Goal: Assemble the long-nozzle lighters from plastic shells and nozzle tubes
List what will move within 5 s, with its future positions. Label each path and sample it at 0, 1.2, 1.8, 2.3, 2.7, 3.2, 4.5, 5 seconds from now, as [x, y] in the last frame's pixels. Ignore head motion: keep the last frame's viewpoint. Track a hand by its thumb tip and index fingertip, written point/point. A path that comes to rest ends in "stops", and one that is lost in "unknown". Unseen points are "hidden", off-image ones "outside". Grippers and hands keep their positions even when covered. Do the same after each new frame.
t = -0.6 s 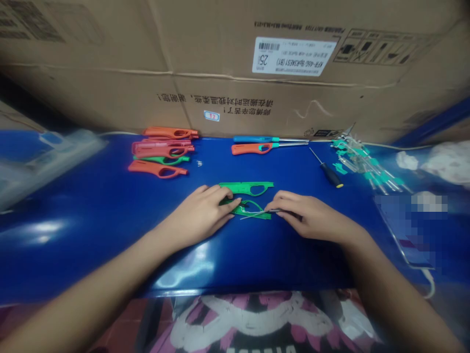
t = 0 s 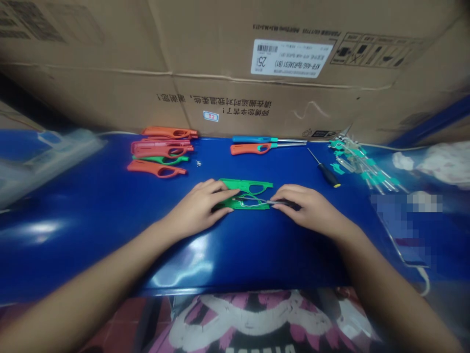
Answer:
metal nozzle tube with teal tip: [275, 203] [275, 206] [274, 206] [269, 206] [275, 205] [286, 204] stops
left hand: [232, 208]/[241, 193] [234, 210]/[250, 202] [231, 210]/[245, 195] [232, 209]/[243, 197] [234, 209]/[244, 197] [233, 210]/[244, 199] [235, 212]/[243, 211] [236, 213]/[243, 210]
right hand: [277, 205]/[270, 205] [277, 208]/[270, 208] [276, 207]/[265, 207] [272, 209]/[263, 210] [270, 209]/[261, 198] [264, 210]/[261, 211] [259, 215]/[257, 211] [260, 217]/[255, 213]

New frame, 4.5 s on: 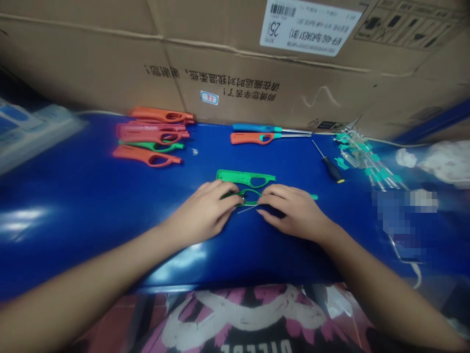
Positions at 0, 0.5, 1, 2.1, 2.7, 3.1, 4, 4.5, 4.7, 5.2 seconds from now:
right hand: [260, 210]/[258, 206] [262, 212]/[255, 208] [264, 209]/[256, 209] [262, 214]/[254, 209] [263, 212]/[255, 207] [264, 211]/[256, 210] [264, 205]/[263, 201] [266, 197]/[272, 203] [268, 198]/[267, 200] [268, 202]/[262, 205]

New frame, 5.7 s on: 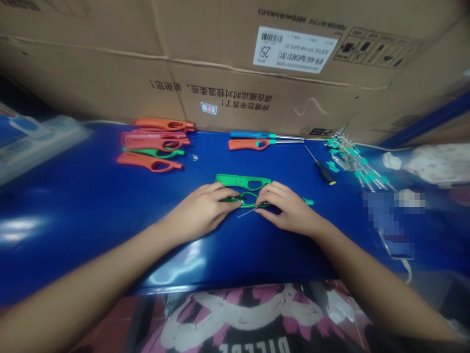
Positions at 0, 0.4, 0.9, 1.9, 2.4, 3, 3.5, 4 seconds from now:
right hand: [257, 211]/[258, 209] [265, 202]/[264, 198] [328, 164]/[329, 156] unknown

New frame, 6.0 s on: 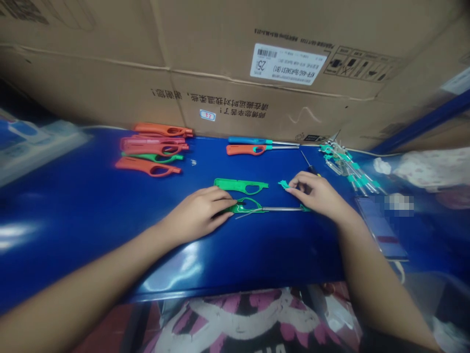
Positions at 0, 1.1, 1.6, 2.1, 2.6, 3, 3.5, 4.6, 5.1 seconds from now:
small teal trigger piece: [283, 184] [245, 209] [244, 210] [243, 209] [246, 210] [245, 210] [241, 207] [244, 204] [244, 204]
clear fuel tank with valve: hidden hidden hidden hidden hidden hidden hidden [330, 169] [244, 198]
left hand: [233, 213]/[240, 205] [233, 217]/[241, 207] [233, 216]/[241, 207] [234, 216]/[240, 207] [232, 217]/[247, 208] [233, 216]/[244, 206] [229, 214]/[234, 208] [229, 214]/[234, 202] [241, 209]/[244, 192]
right hand: [286, 189]/[290, 190] [255, 212]/[249, 216] [255, 212]/[249, 216] [254, 214]/[249, 217] [253, 216]/[249, 214] [261, 211]/[253, 211] [254, 217]/[244, 208] [330, 170]/[333, 171] [245, 202]/[247, 200]

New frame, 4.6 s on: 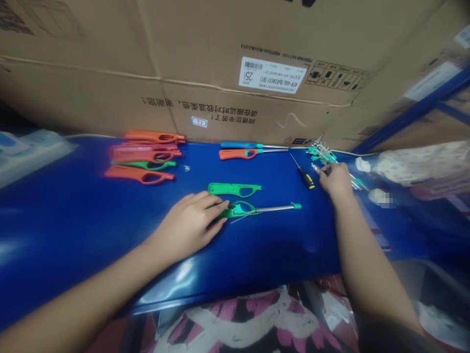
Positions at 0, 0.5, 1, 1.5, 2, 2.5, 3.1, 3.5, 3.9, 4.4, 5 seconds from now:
clear fuel tank with valve: [317, 170] [238, 200] [221, 208] [219, 209] [220, 211] [221, 212] [222, 214] stops
left hand: [225, 218]/[229, 206] [236, 211]/[238, 195] [232, 211]/[234, 203] [230, 212]/[232, 206] [232, 214]/[234, 207] [232, 216]/[236, 208] [232, 217]/[237, 209] [233, 217]/[238, 210] stops
right hand: [318, 171]/[321, 171] [240, 205]/[241, 202] [240, 223]/[238, 219] [245, 209]/[242, 209] [243, 208]/[242, 211] [244, 209]/[241, 213] stops

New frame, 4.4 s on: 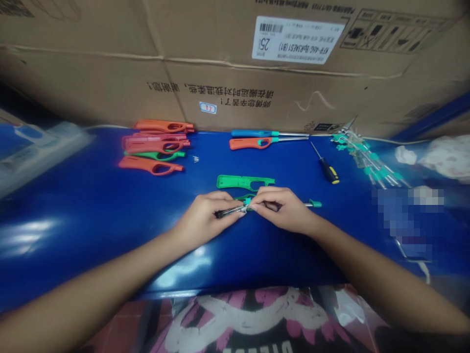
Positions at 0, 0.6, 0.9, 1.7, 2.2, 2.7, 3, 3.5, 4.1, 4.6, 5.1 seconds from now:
green lighter shell half with wiring: [244, 202] [244, 202] [244, 202] [244, 202] [244, 202] [244, 202] [244, 202] [236, 207] [234, 207] [240, 206] [242, 206]
metal nozzle tube with teal tip: [297, 204] [297, 204] [297, 204] [297, 204] [297, 204] [297, 204] [297, 204] [295, 207] [293, 207] [279, 207] [278, 207]
left hand: [243, 214]/[249, 207] [244, 214]/[251, 206] [244, 214]/[251, 207] [244, 213]/[249, 207] [244, 212]/[249, 207] [243, 213]/[249, 208] [235, 212]/[241, 203] [230, 211]/[232, 203] [225, 210]/[229, 208] [236, 215]/[244, 209] [233, 215]/[247, 212]
right hand: [252, 206]/[251, 212] [252, 206]/[251, 212] [251, 206]/[252, 212] [252, 206]/[252, 211] [251, 203]/[251, 208] [253, 204]/[251, 209] [255, 203]/[253, 206] [254, 210]/[240, 202] [257, 211]/[243, 201] [259, 208]/[259, 209] [260, 211]/[259, 208]

